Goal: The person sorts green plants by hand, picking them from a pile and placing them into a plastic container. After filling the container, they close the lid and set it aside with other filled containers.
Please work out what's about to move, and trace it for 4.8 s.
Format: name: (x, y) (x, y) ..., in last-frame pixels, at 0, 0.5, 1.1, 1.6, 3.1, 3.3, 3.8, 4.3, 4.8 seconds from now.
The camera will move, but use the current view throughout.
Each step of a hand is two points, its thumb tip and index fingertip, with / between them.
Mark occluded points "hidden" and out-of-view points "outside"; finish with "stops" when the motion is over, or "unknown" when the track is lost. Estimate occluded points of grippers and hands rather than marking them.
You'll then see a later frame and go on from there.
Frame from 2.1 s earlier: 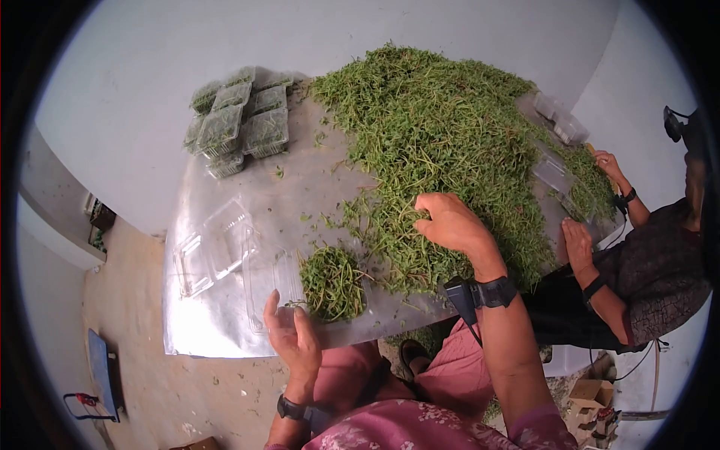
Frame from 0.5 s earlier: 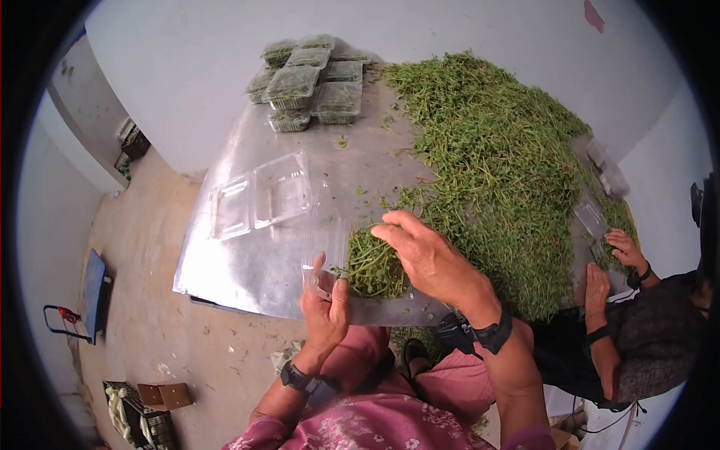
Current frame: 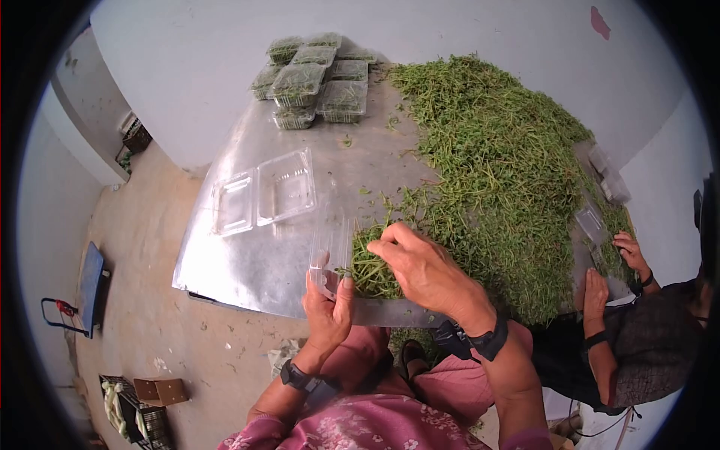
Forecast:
right hand: (395, 261)/(381, 251) (394, 266)/(383, 257) (390, 263)/(379, 255) (387, 259)/(381, 250) (388, 265)/(383, 252) (387, 263)/(383, 251) (450, 221)/(454, 211) (470, 244)/(475, 233) (471, 254)/(477, 244)

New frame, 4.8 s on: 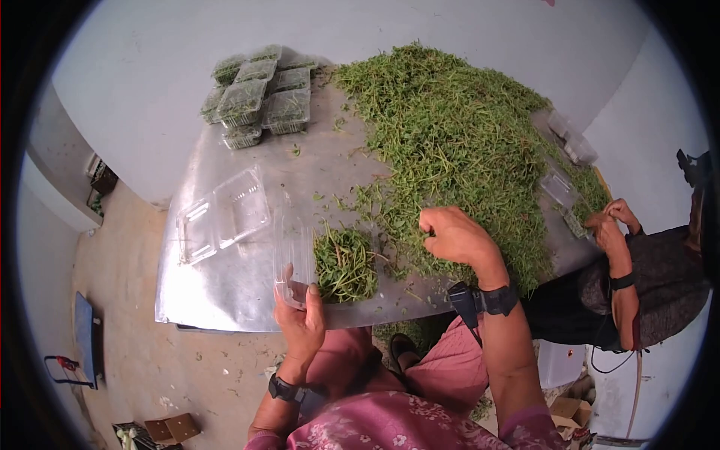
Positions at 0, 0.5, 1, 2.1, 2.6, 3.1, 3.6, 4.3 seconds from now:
small bunch of green sprigs: hidden hidden hidden (440, 203) (419, 206) (354, 242) hidden hidden
right hand: (432, 241)/(436, 230) (433, 227)/(436, 211) (425, 227)/(434, 214) (439, 215)/(441, 199) (410, 216)/(409, 211) (381, 246)/(384, 223) (352, 268)/(343, 258) (387, 246)/(383, 235)

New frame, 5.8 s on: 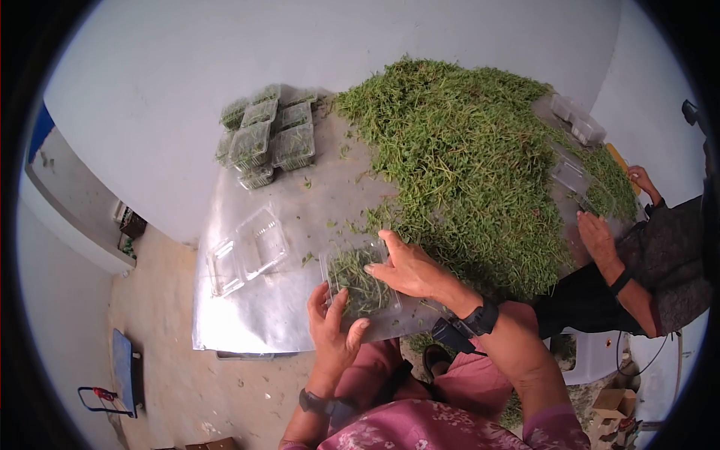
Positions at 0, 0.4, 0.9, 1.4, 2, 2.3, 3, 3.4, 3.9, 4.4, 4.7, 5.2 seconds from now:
clear plastic clamshell container of greens: (359, 280) (377, 288) (372, 333) (371, 395) (360, 395) (359, 392) (368, 381) (362, 387) (353, 393) (329, 284) (316, 232) (333, 141)
left hand: (371, 320)/(343, 291) (383, 335)/(361, 307) (327, 316)/(320, 304) (343, 379)/(340, 375) (341, 382)/(339, 379) (339, 380)/(339, 379) (345, 370)/(342, 371) (342, 378)/(341, 379) (334, 374)/(333, 370) (267, 318)/(264, 311) (279, 317)/(273, 312) (278, 318)/(272, 314)
right hand: (372, 269)/(387, 232) (375, 261)/(381, 254) (364, 316)/(362, 298) (355, 385)/(352, 370) (377, 369)/(386, 363) (396, 366)/(400, 364) (403, 356)/(406, 353) (396, 364)/(399, 360) (396, 362)/(399, 360) (392, 264)/(392, 266) (376, 216)/(375, 221) (400, 118)/(401, 126)

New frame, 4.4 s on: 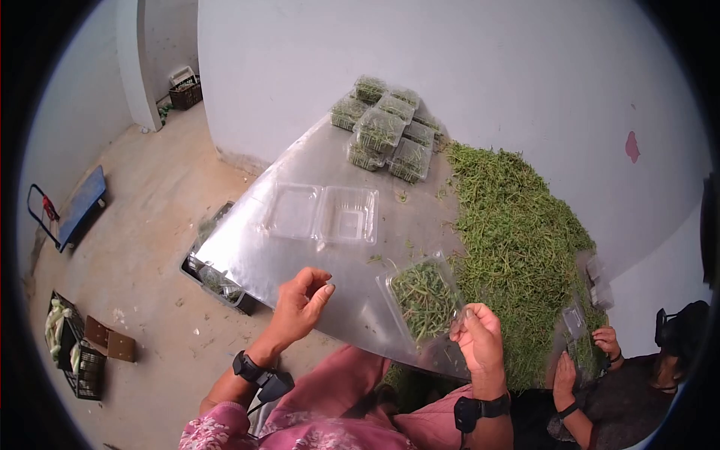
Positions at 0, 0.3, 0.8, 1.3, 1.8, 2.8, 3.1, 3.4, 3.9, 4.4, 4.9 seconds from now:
clear plastic clamshell container of greens: (424, 299) (437, 254) (498, 206) (635, 144) (507, 97) (430, 126) (430, 123) (434, 115) stops
empty clear plastic clamshell container: (322, 214) (322, 214) (322, 214) (322, 214) (322, 214) (322, 214) (322, 214) (322, 214) (322, 214) (317, 218) (336, 241)
empty clear plastic clamshell container: (322, 215) (322, 215) (322, 215) (322, 215) (322, 215) (322, 215) (322, 215) (322, 215) (322, 215) (317, 219) (336, 242)
left hand: (330, 289)/(327, 281) (333, 294)/(329, 285) (332, 294)/(329, 287) (325, 293)/(323, 289) (289, 267)/(288, 261) (296, 269)/(295, 261) (299, 268)/(300, 259) (301, 268)/(302, 258) (295, 276)/(294, 263) stops
right hand: (469, 311)/(465, 312) (479, 271)/(474, 274) (543, 225)/(539, 229) (673, 169)/(671, 175) (543, 106)/(539, 111) (448, 131)/(446, 133) (444, 127)/(450, 131) (439, 123)/(451, 131) (407, 147)/(404, 144) (337, 249)/(334, 238) (347, 280)/(345, 269)

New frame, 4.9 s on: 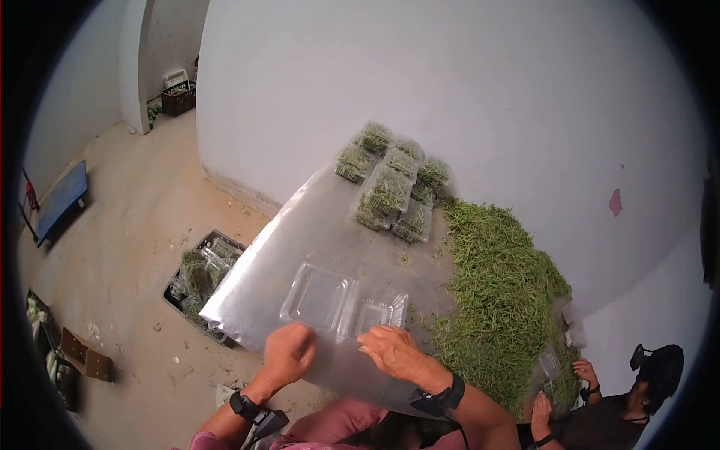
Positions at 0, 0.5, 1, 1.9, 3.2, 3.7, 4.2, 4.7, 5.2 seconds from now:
empty clear plastic clamshell container: (348, 308) (366, 310) (385, 320) (383, 335) (380, 347) stops
empty clear plastic clamshell container: (348, 309) (365, 311) (383, 321) (377, 336) (367, 345) (367, 345) (365, 344) (358, 337) (349, 333)
left hand: (312, 343)/(311, 336) (363, 363)/(370, 347) (381, 373)/(390, 352) (412, 382)/(416, 370) (416, 385)/(412, 379) (415, 380)/(411, 378) (415, 375)/(409, 379) (416, 377)/(409, 368) (412, 384)/(424, 382)
right hand: (364, 350)/(363, 341) (384, 356)/(384, 348) (403, 370)/(405, 365) (432, 367)/(429, 352) (424, 380)/(428, 357) (422, 382)/(427, 357) (422, 385)/(429, 358) (414, 383)/(417, 361) (408, 380)/(409, 359)

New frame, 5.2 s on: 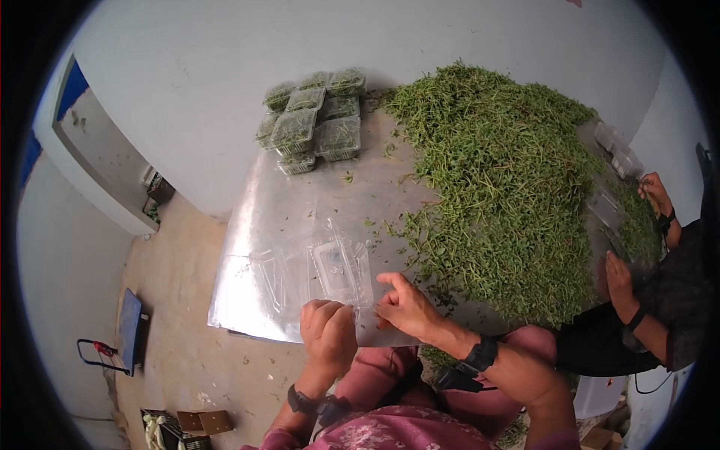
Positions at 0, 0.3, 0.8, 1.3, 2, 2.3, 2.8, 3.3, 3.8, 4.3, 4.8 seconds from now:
empty clear plastic clamshell container: (315, 277) (339, 290) (351, 269) (388, 234) (369, 292) (366, 297) (361, 292) (363, 294) (362, 292) (357, 288) (359, 287)
empty clear plastic clamshell container: (326, 279) (325, 277) (283, 229) stops
large handful of green plants: hidden hidden hidden hidden hidden hidden hidden (478, 162) (487, 177) (479, 193) (455, 224)
left hand: (351, 314)/(352, 308) (387, 355)/(399, 348) (375, 339)/(386, 322) (366, 318)/(364, 309) (370, 334)/(353, 284) (387, 342)/(354, 283) (359, 313)/(340, 280) (361, 314)/(344, 282) (359, 313)/(346, 283) stops
right hand: (377, 307)/(379, 281) (374, 301)/(374, 277) (423, 236)/(406, 241) (449, 226)/(447, 217) (420, 255)/(423, 238) (411, 263)/(415, 251) (444, 227)/(458, 205) (458, 188)/(475, 146) (493, 192)/(490, 174) (513, 196)/(513, 176) (494, 220)/(497, 179)

